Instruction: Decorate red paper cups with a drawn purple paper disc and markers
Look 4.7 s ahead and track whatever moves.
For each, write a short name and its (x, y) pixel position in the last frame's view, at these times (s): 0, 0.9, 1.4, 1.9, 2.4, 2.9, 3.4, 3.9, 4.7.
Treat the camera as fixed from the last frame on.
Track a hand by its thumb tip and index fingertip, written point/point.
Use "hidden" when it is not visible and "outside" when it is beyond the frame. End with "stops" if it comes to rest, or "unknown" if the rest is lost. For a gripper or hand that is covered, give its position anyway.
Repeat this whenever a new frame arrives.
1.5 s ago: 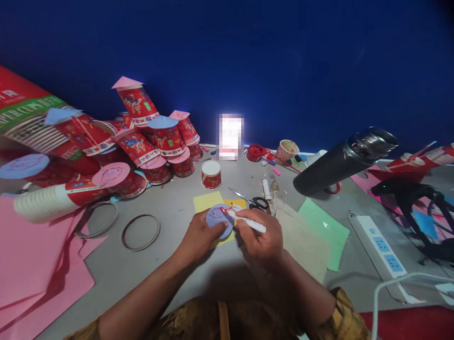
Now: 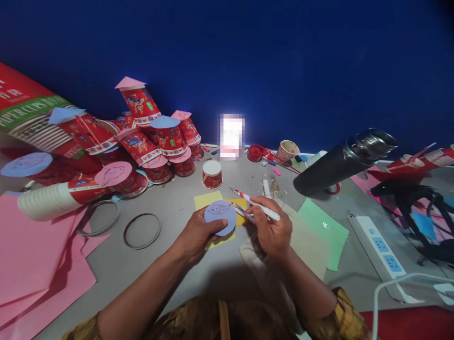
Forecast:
white marker with red tip: (258, 206) (240, 226) (239, 226) (238, 226) (239, 225) (238, 226) (242, 223) (243, 221) (252, 203)
left hand: (232, 220)/(228, 214) (227, 226)/(225, 223) (228, 226)/(226, 223) (228, 227)/(226, 226) (228, 228)/(226, 225) (229, 228)/(226, 226) (231, 228)/(226, 225) (232, 227)/(227, 226) (232, 221)/(229, 214)
right hand: (254, 207)/(248, 201) (237, 226)/(230, 224) (236, 226)/(229, 223) (235, 226)/(228, 225) (237, 225)/(228, 223) (235, 227)/(227, 223) (241, 222)/(233, 221) (241, 222)/(233, 219) (253, 210)/(248, 200)

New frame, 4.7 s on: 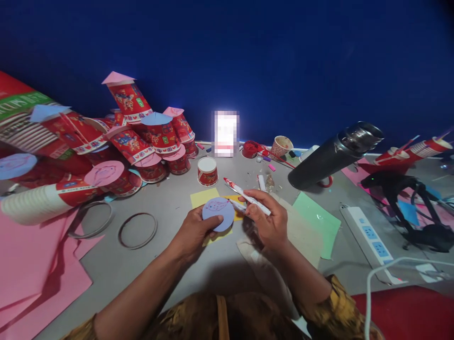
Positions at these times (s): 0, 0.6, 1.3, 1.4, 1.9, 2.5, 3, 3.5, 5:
purple paper disc: (219, 214) (213, 209) (211, 208) (212, 206) (212, 205) (209, 201) (186, 191) (200, 197) (201, 197)
white marker with red tip: (248, 197) (258, 196) (269, 187) (271, 186) (267, 189) (272, 197) (249, 190) (271, 155) (261, 160)
left hand: (229, 217)/(226, 210) (222, 213)/(218, 205) (220, 211)/(217, 200) (219, 209)/(218, 202) (219, 210)/(215, 199) (216, 208)/(212, 200) (198, 197)/(189, 189) (211, 207)/(204, 193) (210, 202)/(204, 194)
right hand: (249, 204)/(244, 195) (254, 199)/(250, 198) (274, 192)/(270, 188) (274, 192)/(271, 189) (272, 193)/(269, 190) (278, 200)/(273, 200) (258, 198)/(249, 191) (274, 160)/(269, 159) (248, 214)/(245, 210)

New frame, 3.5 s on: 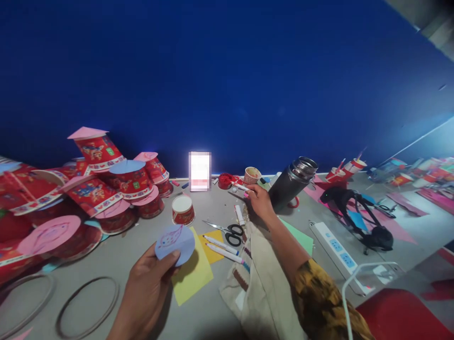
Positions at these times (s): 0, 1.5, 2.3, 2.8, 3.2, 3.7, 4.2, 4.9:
black-handled scissors: (228, 230) (225, 238) (203, 280) (204, 278) (204, 277) (205, 279) (205, 279) (208, 275)
left hand: (187, 254)/(179, 239) (186, 248)/(180, 239) (177, 248)/(171, 243) (185, 252)/(180, 241) (185, 252)/(180, 240) (180, 246)/(182, 244) (179, 249)/(179, 249) (177, 255)/(172, 260)
right hand: (248, 191)/(244, 190) (227, 254)/(225, 249) (195, 304)/(207, 301) (197, 301)/(210, 298) (195, 303)/(213, 297) (197, 305)/(212, 299) (197, 308)/(213, 298) (200, 299)/(221, 286)

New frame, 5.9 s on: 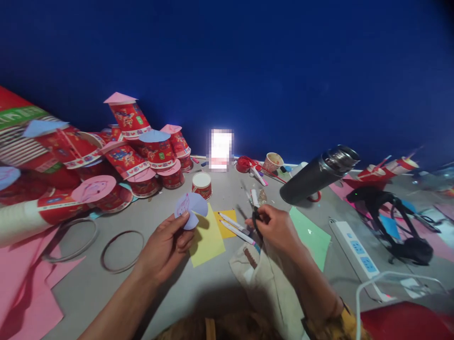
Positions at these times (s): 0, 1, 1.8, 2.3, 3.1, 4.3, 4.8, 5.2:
purple paper disc: (191, 209) (221, 223) (229, 223) (213, 239) (216, 246) stops
black-handled scissors: (254, 212) (272, 210) stops
left hand: (195, 214)/(188, 225) (225, 238)/(218, 224) (221, 236)/(211, 212) (215, 229)/(209, 227) (221, 234)/(217, 229) (221, 235)/(216, 234) stops
right hand: (250, 220)/(257, 221) (229, 226)/(232, 225) (229, 223)/(235, 227) (231, 220)/(234, 230) (232, 223)/(234, 232) (226, 231)/(227, 237) stops

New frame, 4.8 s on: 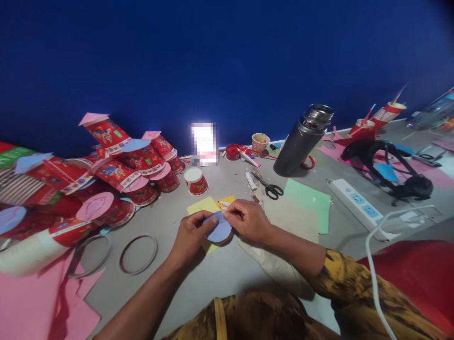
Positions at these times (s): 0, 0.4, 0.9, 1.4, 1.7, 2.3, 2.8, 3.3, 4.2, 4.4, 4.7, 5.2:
purple paper disc: (219, 227) (218, 227) (215, 226) (210, 229) (209, 236) (207, 233) (207, 233) (207, 233) (209, 234) (210, 233) (211, 230) (207, 225)
small white glue bottle: (250, 180) (250, 180) (250, 180) (250, 180) (250, 180) (250, 180) (249, 176) (237, 220) (234, 231) (234, 228) (233, 225) (233, 224)
left hand: (220, 219)/(218, 221) (220, 219)/(217, 223) (214, 219)/(211, 217) (207, 241)/(215, 239) (202, 248)/(204, 250) (200, 255)/(206, 247) (202, 256)/(206, 244) (211, 259)/(214, 248) (205, 243)/(216, 217) (206, 244)/(219, 217) (212, 239)/(219, 219) (207, 226)/(213, 220)
right hand: (224, 215)/(228, 219) (225, 215)/(227, 219) (222, 218)/(221, 216) (227, 213)/(224, 215) (238, 203)/(238, 205) (274, 193)/(274, 198) (251, 181)/(250, 175) (241, 222)/(228, 211) (235, 245)/(229, 226) unknown

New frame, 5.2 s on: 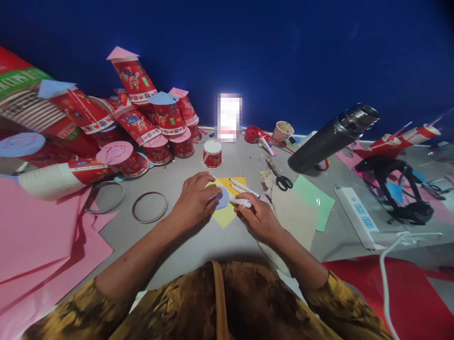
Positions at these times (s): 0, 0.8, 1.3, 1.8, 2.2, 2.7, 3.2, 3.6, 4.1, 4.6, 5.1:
small white glue bottle: (242, 202) (230, 196) (241, 187) (236, 192) (231, 194) (242, 186) (235, 197) (234, 192) (236, 189) (230, 189) (224, 193)
right hand: (238, 207)/(234, 200) (225, 199)/(225, 197) (237, 188)/(236, 192) (230, 196)/(233, 197) (224, 198)/(224, 195) (237, 187)/(238, 189) (228, 199)/(230, 199) (226, 196)/(226, 192) (229, 191)/(229, 190) (224, 193)/(225, 192) (219, 197)/(222, 195)

